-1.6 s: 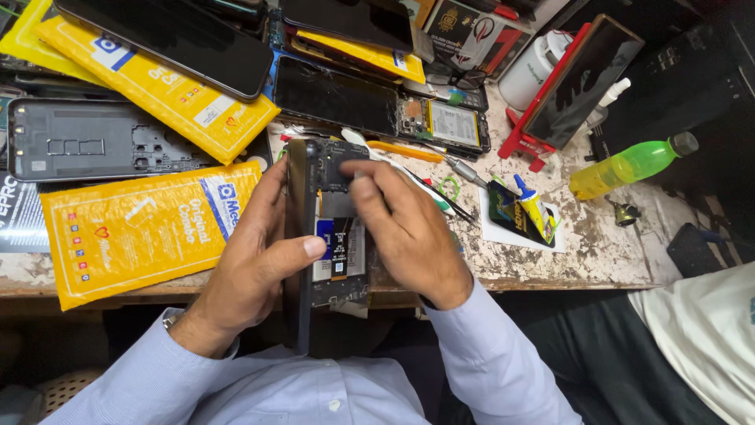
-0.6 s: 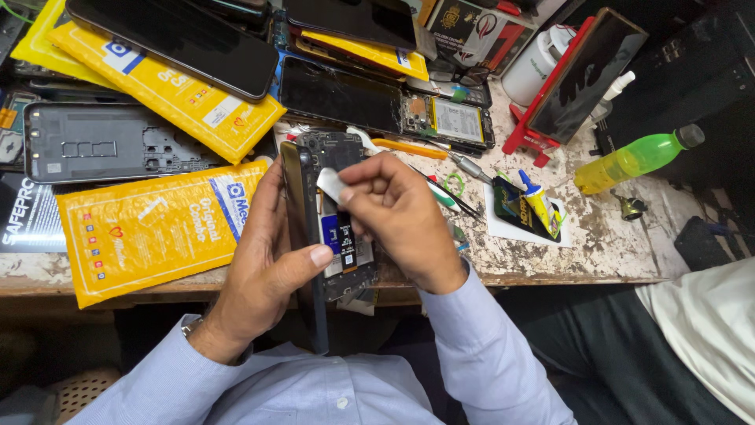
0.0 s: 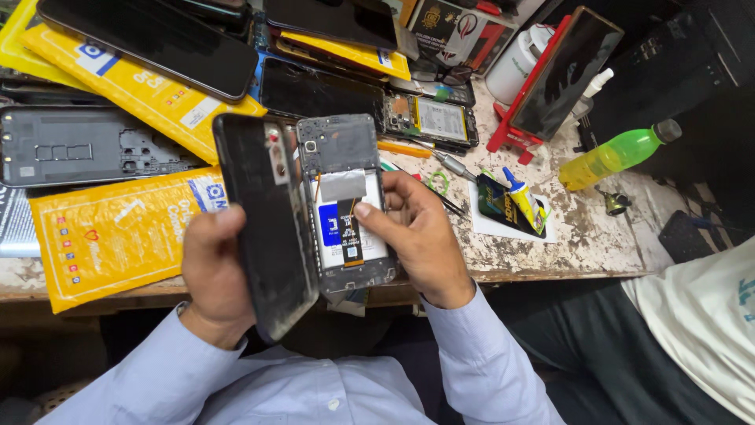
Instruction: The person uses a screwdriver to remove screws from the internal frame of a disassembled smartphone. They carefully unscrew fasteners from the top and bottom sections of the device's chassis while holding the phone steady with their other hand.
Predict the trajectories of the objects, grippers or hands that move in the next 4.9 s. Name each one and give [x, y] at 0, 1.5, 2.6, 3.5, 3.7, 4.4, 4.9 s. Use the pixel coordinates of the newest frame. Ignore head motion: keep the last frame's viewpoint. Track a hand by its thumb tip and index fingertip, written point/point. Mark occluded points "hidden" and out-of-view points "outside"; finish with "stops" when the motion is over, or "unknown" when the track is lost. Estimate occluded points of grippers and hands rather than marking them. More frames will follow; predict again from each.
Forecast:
opened smartphone chassis with battery: [347, 203] [513, 209] [509, 222] [493, 224] [484, 219] [477, 216] [466, 212]
black phone back cover: [267, 224] [303, 203] [324, 218] [324, 218] [324, 218] [322, 229] [358, 199]
flat metal pry tool: hidden [574, 231] [568, 248] [553, 246] [542, 240] [535, 232] [525, 226]
small black camera bracket: hidden [366, 208] [366, 208] [356, 196] [316, 219] [312, 228] hidden
small SIM card tray: hidden [354, 237] hidden hidden hidden [311, 249] [348, 214]
left hand: [236, 202]/[295, 162] [285, 187]/[253, 117] [331, 229]/[316, 222] [327, 202]/[332, 197] [291, 223]/[297, 213] [290, 302]/[295, 270] [358, 242]/[354, 216]
right hand: [360, 206]/[360, 187] [532, 217]/[540, 200] [527, 231]/[536, 214] [511, 230]/[519, 212] [502, 227]/[509, 210] [495, 222]/[502, 206] [487, 216]/[490, 197]

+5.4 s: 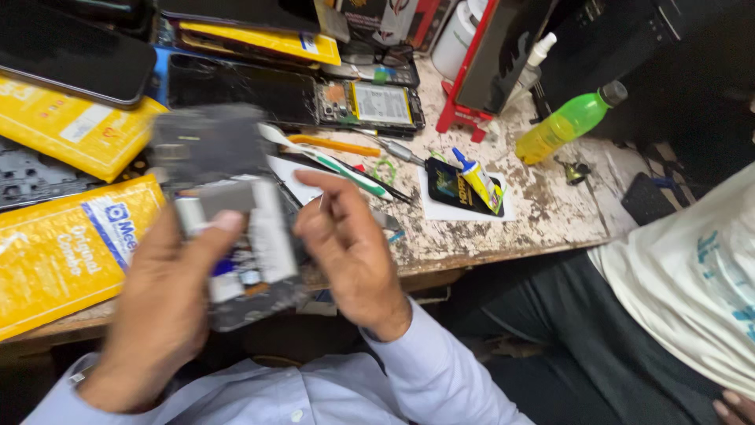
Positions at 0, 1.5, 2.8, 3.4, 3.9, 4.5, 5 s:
opened smartphone chassis with battery: [230, 217] [197, 244] [206, 249] [202, 250] [200, 252] [203, 248] [212, 254]
silver precision screwdriver: [403, 152] [353, 189] [299, 215] [306, 206] [297, 209] [306, 216] [319, 202]
flat metal pry tool: [322, 204] [316, 223] hidden hidden hidden hidden hidden
left hand: [230, 218]/[240, 189] [109, 176]/[253, 185] [128, 179]/[248, 184] [123, 180]/[244, 187] [121, 180]/[246, 190] [118, 178]/[246, 188] [131, 184]/[256, 191]
right hand: [315, 225]/[301, 185] [344, 191]/[347, 172] [269, 217]/[280, 190] [283, 215]/[298, 191] [280, 221]/[295, 186] [290, 208]/[309, 171] [288, 204]/[299, 176]

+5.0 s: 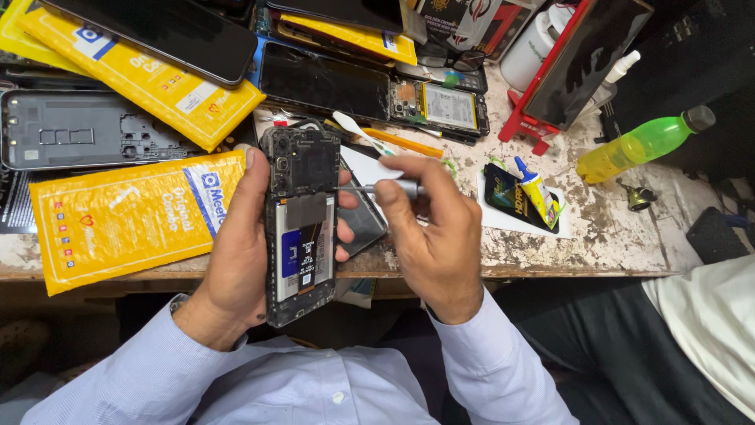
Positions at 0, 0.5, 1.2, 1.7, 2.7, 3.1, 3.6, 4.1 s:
opened smartphone chassis with battery: [302, 226] [299, 245] [315, 244] [315, 237] [311, 227] stops
silver precision screwdriver: [401, 189] [418, 203] [394, 226] [384, 219] [385, 205] [387, 196] [389, 194] [390, 203]
left hand: [246, 153]/[344, 172] [245, 174]/[335, 184] [268, 167]/[353, 188] [271, 165]/[356, 189] [269, 148]/[359, 184] [273, 143]/[361, 180] [268, 143]/[354, 177] [266, 144]/[359, 185]
right hand: [376, 187]/[388, 162] [403, 213]/[444, 156] [381, 233]/[406, 209] [373, 223]/[397, 212] [381, 211]/[384, 185] [396, 193]/[402, 166] [398, 194]/[401, 167] [386, 212]/[391, 196]

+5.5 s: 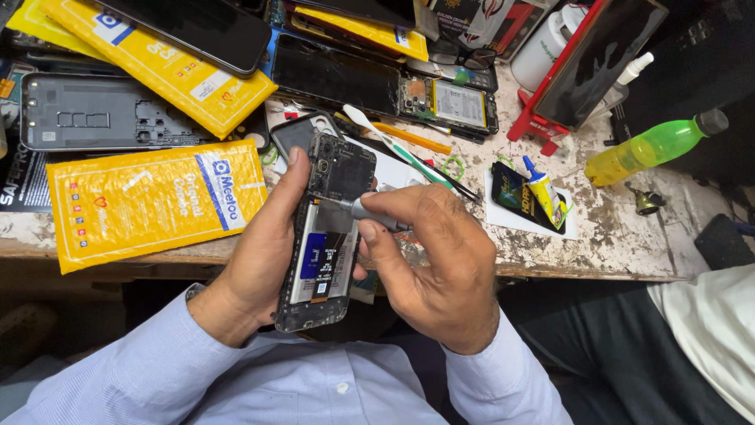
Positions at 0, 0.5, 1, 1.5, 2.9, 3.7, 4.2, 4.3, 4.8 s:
silver precision screwdriver: [375, 215] [378, 214] [379, 207] [386, 198] [392, 206] [398, 185] [401, 177] stops
left hand: [292, 152]/[365, 187] [292, 152]/[366, 181] [298, 152]/[367, 189] [289, 142]/[360, 180] [278, 156]/[357, 179] [292, 157]/[371, 193] [300, 163]/[376, 203] stops
right hand: [368, 223]/[375, 200] [366, 217]/[377, 195] [373, 218]/[381, 177] [386, 210]/[395, 175] [404, 217]/[401, 201] [392, 194]/[405, 173] [391, 180]/[403, 159] stops

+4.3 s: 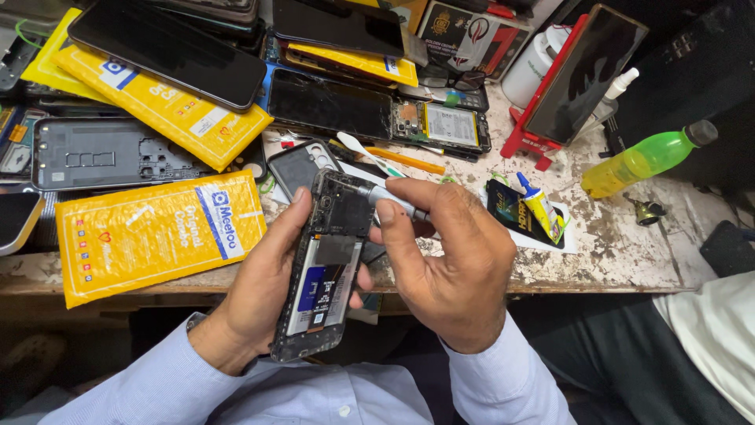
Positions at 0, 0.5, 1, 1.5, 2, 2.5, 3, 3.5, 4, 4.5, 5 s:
silver precision screwdriver: [393, 202] [396, 204] [385, 197] [393, 195] [399, 191] [397, 191] [397, 192] [380, 235] [421, 214] [404, 211] [399, 209]
left hand: [298, 194]/[371, 225] [302, 194]/[373, 224] [299, 193]/[370, 224] [303, 197]/[368, 221] [303, 197]/[367, 219] [300, 189]/[369, 221] [295, 189]/[361, 211] [290, 200]/[365, 224] [292, 197]/[369, 204] [292, 200]/[369, 212] [293, 202]/[361, 213]
right hand: [385, 203]/[395, 184] [386, 204]/[395, 187] [382, 204]/[385, 186] [403, 187]/[402, 167] [405, 188]/[418, 149] [404, 186]/[404, 163] [389, 195]/[398, 176] [384, 241]/[383, 226] [416, 218]/[424, 201] [393, 214]/[402, 196] [390, 212]/[402, 196]

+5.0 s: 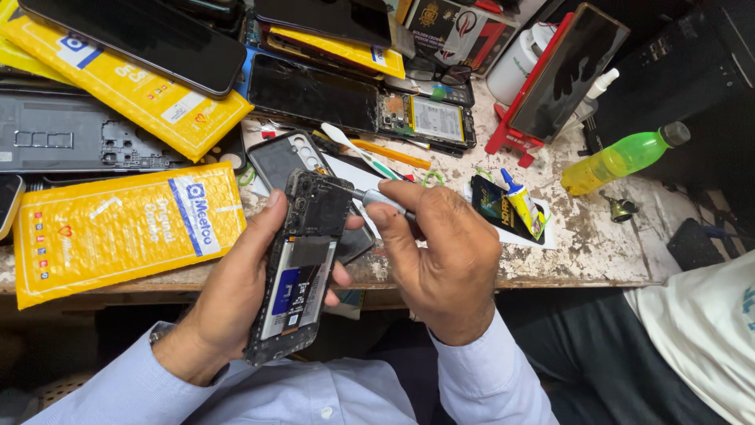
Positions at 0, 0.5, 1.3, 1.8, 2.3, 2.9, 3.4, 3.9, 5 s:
silver precision screwdriver: [385, 203] [378, 200] [387, 191] [398, 193] [386, 194] [391, 193] [405, 195] [385, 228] [417, 215]
left hand: [271, 193]/[345, 206] [269, 188]/[348, 213] [270, 190]/[346, 214] [276, 190]/[348, 212] [271, 197]/[338, 208] [278, 190]/[349, 213] [276, 193]/[348, 221] [274, 197]/[344, 212] [268, 192]/[359, 220]
right hand: [375, 207]/[388, 190] [374, 201]/[373, 180] [383, 196]/[387, 165] [396, 193]/[404, 163] [388, 185]/[397, 156] [404, 181]/[412, 165] [393, 193]/[415, 171] [379, 236]/[390, 214] [407, 220]/[428, 201]

